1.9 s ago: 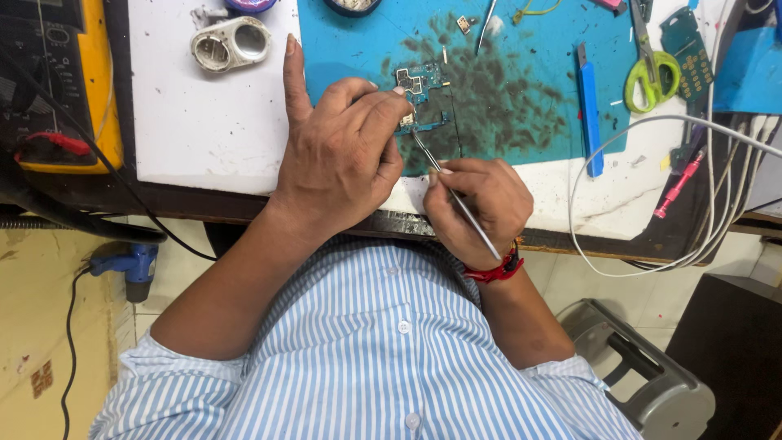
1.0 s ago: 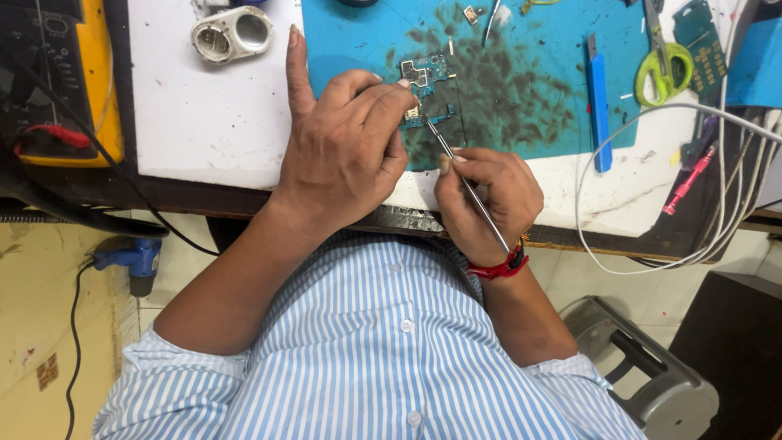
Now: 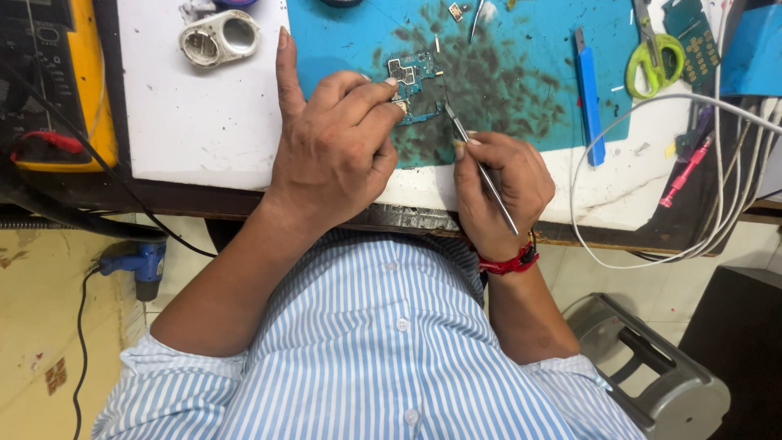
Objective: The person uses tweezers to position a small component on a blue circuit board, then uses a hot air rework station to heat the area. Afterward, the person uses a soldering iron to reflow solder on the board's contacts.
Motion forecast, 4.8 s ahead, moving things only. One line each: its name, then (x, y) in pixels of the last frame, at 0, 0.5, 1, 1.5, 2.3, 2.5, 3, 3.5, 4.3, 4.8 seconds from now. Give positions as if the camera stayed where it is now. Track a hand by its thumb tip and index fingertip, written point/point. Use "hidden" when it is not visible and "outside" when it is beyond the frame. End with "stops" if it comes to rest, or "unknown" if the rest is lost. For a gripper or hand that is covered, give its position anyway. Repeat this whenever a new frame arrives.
metal tweezers: (481, 169) (475, 177) (460, 170) (462, 172) (481, 174) (509, 160) (476, 165) (468, 168) (492, 151) (475, 156)
blue circuit board: (411, 87) (412, 88) (413, 90) (413, 89) (412, 89) (412, 91) (413, 91) (414, 88) (418, 107) (417, 113)
left hand: (378, 128)/(390, 114) (381, 130)/(389, 118) (383, 130)/(391, 120) (384, 132)/(392, 120) (399, 138)/(399, 133) (396, 129)/(388, 124) (399, 142)/(383, 130) (402, 137)/(378, 135) (399, 144)/(399, 121) (396, 145)/(395, 130)
right hand: (461, 147)/(475, 149) (447, 149)/(460, 150) (435, 149)/(448, 148) (436, 147)/(450, 148) (453, 161)/(467, 156) (503, 147)/(507, 141) (450, 160)/(462, 138) (440, 159)/(448, 146) (463, 140)/(472, 127) (448, 139)/(458, 130)

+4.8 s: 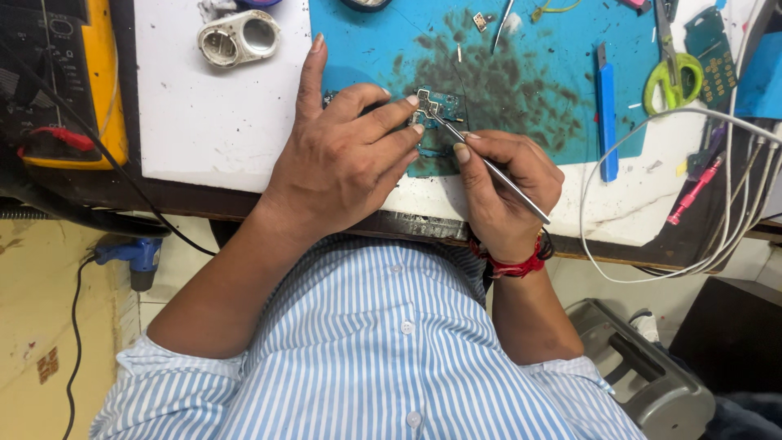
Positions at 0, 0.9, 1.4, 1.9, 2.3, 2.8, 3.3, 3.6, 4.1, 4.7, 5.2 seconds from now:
right hand: (461, 146)/(473, 138) (465, 142)/(476, 135) (466, 143)/(476, 136) (465, 144)/(475, 137) (467, 143)/(475, 137) (464, 142)/(474, 133) (467, 142)/(477, 133) (466, 141)/(473, 131) (456, 141)/(465, 128) stops

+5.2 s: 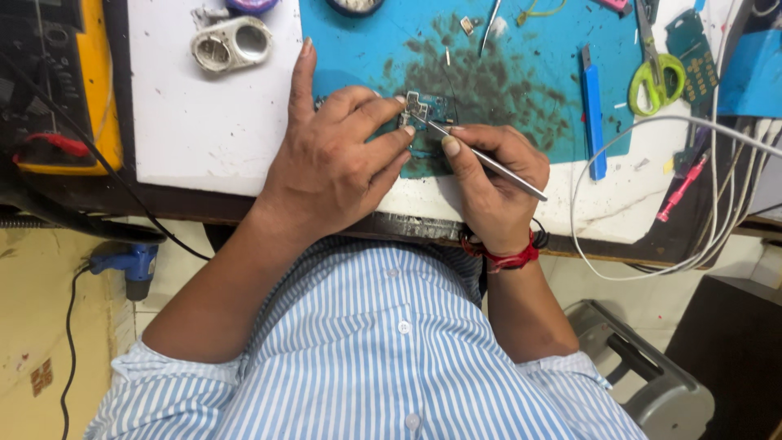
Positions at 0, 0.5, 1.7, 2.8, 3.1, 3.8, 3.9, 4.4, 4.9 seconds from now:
left hand: (399, 154)/(400, 137) (406, 157)/(402, 140) (403, 151)/(403, 110) (398, 148)/(384, 138) (399, 146)/(384, 139) (407, 156)/(404, 131) stops
right hand: (450, 140)/(456, 130) (447, 136)/(457, 122) (463, 149)/(469, 140) (449, 161)/(457, 149) (444, 163)/(452, 147) (462, 132)/(471, 128) (455, 135)/(464, 128) (452, 137)/(462, 130) (462, 130)/(469, 123)

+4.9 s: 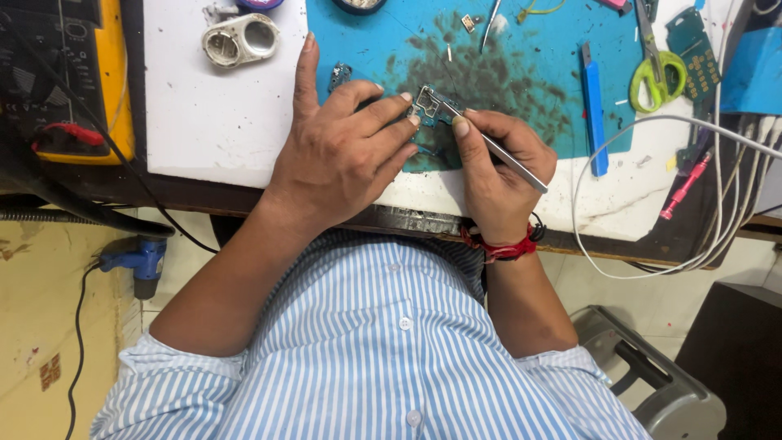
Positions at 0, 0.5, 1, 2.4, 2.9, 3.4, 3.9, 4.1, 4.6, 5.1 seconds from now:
metal tweezers: (489, 142) (501, 156) (479, 161) (448, 172) (447, 174) (450, 178) (452, 180) (453, 180) (483, 159) (488, 159)
left hand: (406, 148)/(406, 124) (432, 162)/(391, 102) (408, 161)/(395, 104) stops
right hand: (462, 123)/(469, 117) (474, 147)/(485, 128) (462, 150)/(471, 134) (434, 163)/(433, 149) (435, 167)/(429, 152) (436, 170)/(432, 156) (437, 168)/(435, 156) (437, 169)/(438, 159) (461, 151)/(466, 132) (466, 149)/(468, 134)

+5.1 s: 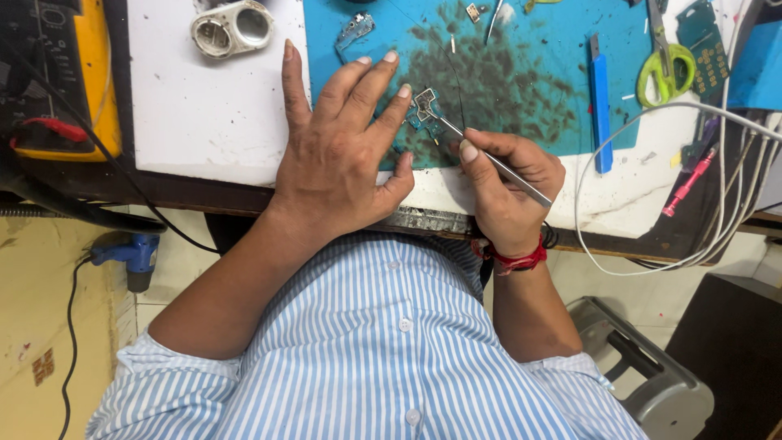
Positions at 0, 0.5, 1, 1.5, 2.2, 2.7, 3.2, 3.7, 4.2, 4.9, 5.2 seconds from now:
metal tweezers: (491, 159) (481, 164) (465, 170) (459, 170) (453, 170) (471, 166) stops
left hand: (411, 157)/(395, 99) (409, 159)/(398, 97) (406, 155)/(393, 97) (406, 156)/(394, 98) (403, 156)/(400, 116) (400, 155)/(402, 116) (401, 157)/(402, 116) (404, 157)/(400, 114) (403, 158)/(394, 111) stops
right hand: (468, 148)/(471, 132) (459, 158)/(467, 144) (451, 162)/(460, 148) (444, 165)/(449, 151) (440, 166)/(445, 150) (454, 161)/(464, 144) (451, 158)/(459, 145) stops

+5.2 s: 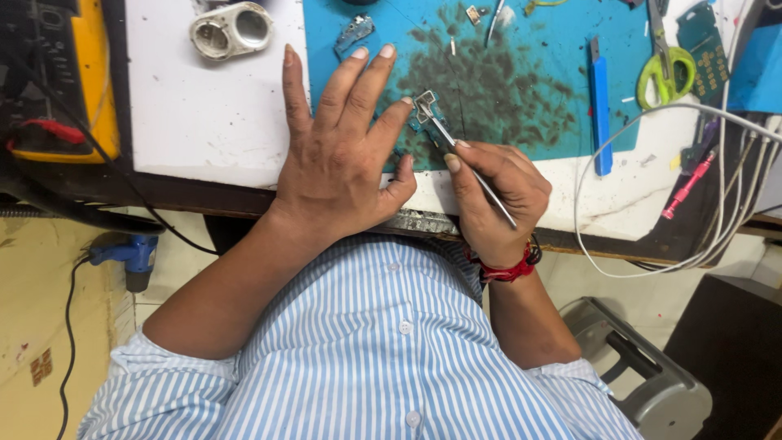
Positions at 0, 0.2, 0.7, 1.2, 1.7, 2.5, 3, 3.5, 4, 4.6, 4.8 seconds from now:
metal tweezers: (470, 167) (472, 167) (470, 166) (474, 163) (471, 169) (478, 172) (485, 163) (477, 170) (471, 166) (472, 181) (473, 196)
left hand: (405, 161)/(396, 111) (410, 161)/(396, 111) (409, 160)/(395, 110) (409, 160)/(393, 111) (409, 161)/(395, 112) (407, 159)/(392, 112) (409, 160)/(398, 111) (410, 161)/(398, 114) (410, 159)/(396, 114) (421, 162)/(415, 91) (408, 145)/(416, 136)
right hand: (452, 160)/(461, 147) (453, 158)/(462, 145) (455, 157)/(460, 145) (461, 155)/(470, 142) (460, 160)/(466, 152) (466, 159)/(474, 151) (469, 158)/(481, 144) (462, 164)/(473, 145) (460, 167)/(467, 150) (463, 173)/(468, 161) (459, 190)/(463, 179)

